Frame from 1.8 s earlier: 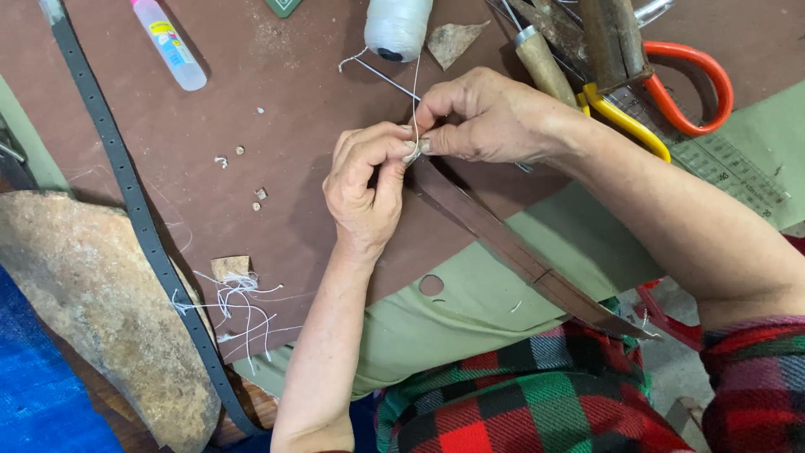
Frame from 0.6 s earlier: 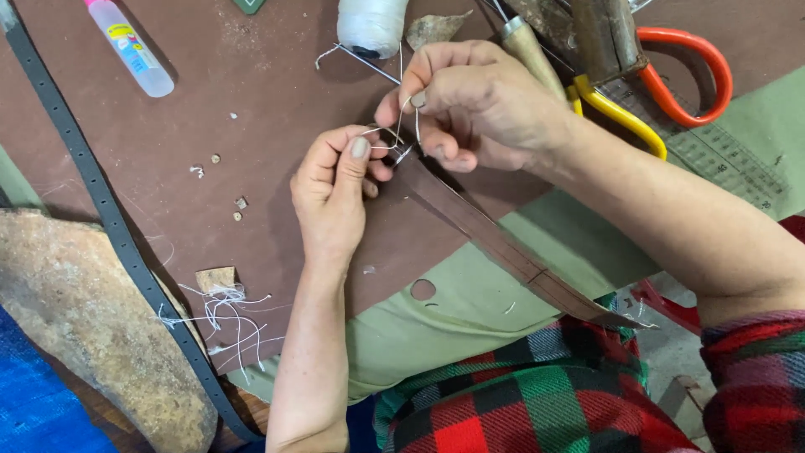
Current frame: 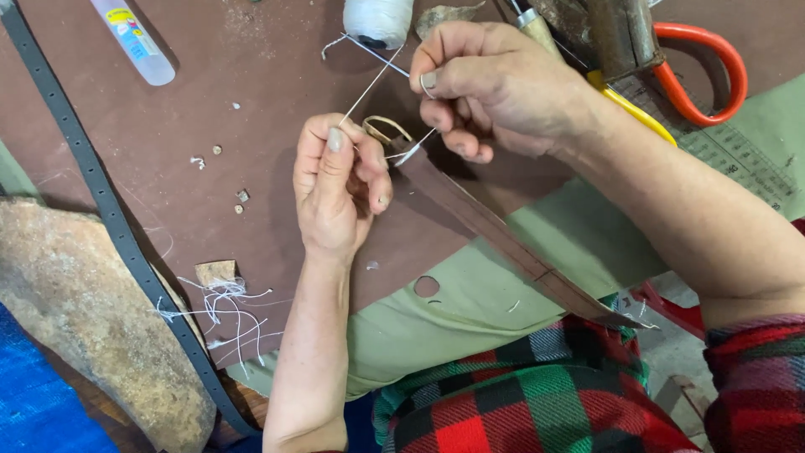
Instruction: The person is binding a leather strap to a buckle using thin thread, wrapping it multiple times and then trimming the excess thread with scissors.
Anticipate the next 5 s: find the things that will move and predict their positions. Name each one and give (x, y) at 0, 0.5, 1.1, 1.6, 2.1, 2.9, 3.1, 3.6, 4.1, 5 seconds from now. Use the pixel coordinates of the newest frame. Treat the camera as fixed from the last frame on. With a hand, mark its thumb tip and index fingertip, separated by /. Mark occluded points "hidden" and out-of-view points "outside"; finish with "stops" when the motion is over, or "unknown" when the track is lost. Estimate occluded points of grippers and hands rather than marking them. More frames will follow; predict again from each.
brown leather strap with buckle: (509, 248) (507, 243) (514, 267) (510, 282) (499, 287) (490, 276) (492, 282) (473, 268) (403, 234) (456, 266)
thin white thread: (358, 103) (378, 115) (367, 112) (380, 131) (340, 122) (325, 159) (348, 166) (261, 93) (284, 109) (288, 105)
large knife with dark wooden handle: (619, 25) (619, 25) (619, 25) (619, 25) (619, 25) (619, 25) (619, 25) (619, 25) (619, 25) outside
left hand: (340, 136)/(358, 142) (361, 134)/(373, 142) (325, 155)/(346, 146) (353, 156)/(364, 163) (311, 157)/(333, 157) (363, 185)/(343, 142) (355, 179)/(347, 147) (311, 165)/(309, 155) (289, 161)/(283, 159) (277, 163)/(273, 160)
right hand: (425, 89)/(424, 86) (432, 75)/(427, 79) (437, 99)/(429, 98) (415, 119)/(411, 130) (393, 142)/(367, 126) (304, 145)/(309, 159) (294, 135)/(299, 145) (285, 129)/(271, 85) (382, 228)/(370, 198) (599, 38)/outside

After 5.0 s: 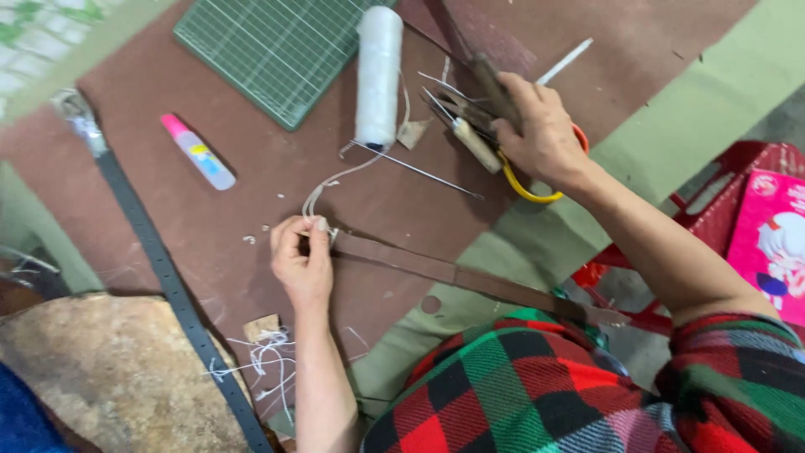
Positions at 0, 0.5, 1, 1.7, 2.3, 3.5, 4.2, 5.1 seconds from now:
scissors with red and yellow handles: (497, 136) (497, 136) (508, 137) (541, 145) (474, 241) (387, 220) (387, 217) (377, 215)
large knife with dark wooden handle: (484, 73) (499, 17) (526, 41) stops
right hand: (500, 124)/(502, 75) (518, 50)/(509, 12) (537, 156)/(537, 135) (583, 167)/(571, 143) (519, 282)/(480, 224) (418, 239)/(385, 200) (415, 236)/(384, 197) (406, 231)/(373, 196)

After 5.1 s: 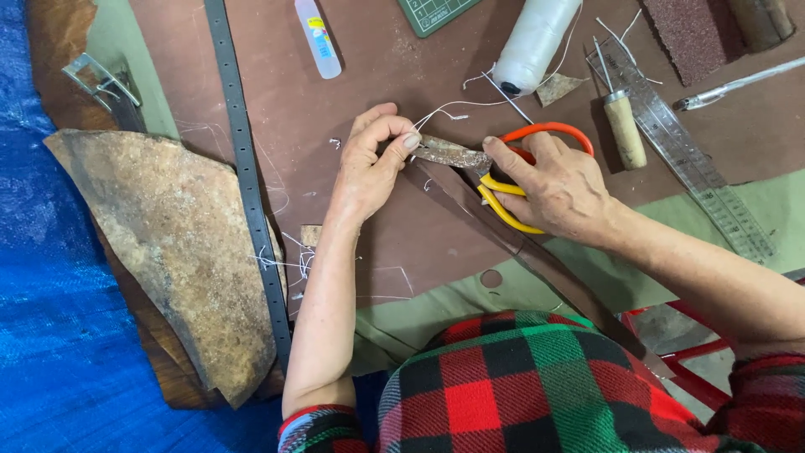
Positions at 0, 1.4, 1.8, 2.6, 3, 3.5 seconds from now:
brown leather strap with buckle: (522, 250) (520, 250) (522, 246) (528, 242) (554, 256) (505, 255)
thin white thread: (436, 111) (431, 117) (403, 95) outside stops
scissors with red and yellow handles: (483, 165) (480, 166) (548, 184) (715, 88) stops
left hand: (415, 136)/(415, 137) (407, 132)/(407, 134) (381, 116)/(386, 123) (436, 156)/(394, 128) (388, 118)/(384, 92) (402, 134)/(386, 115)
right hand: (500, 193)/(487, 143) (498, 193)/(483, 145) (554, 220)/(567, 172) (485, 211)/(494, 187) (461, 195)/(473, 159) (409, 163)/(410, 143)

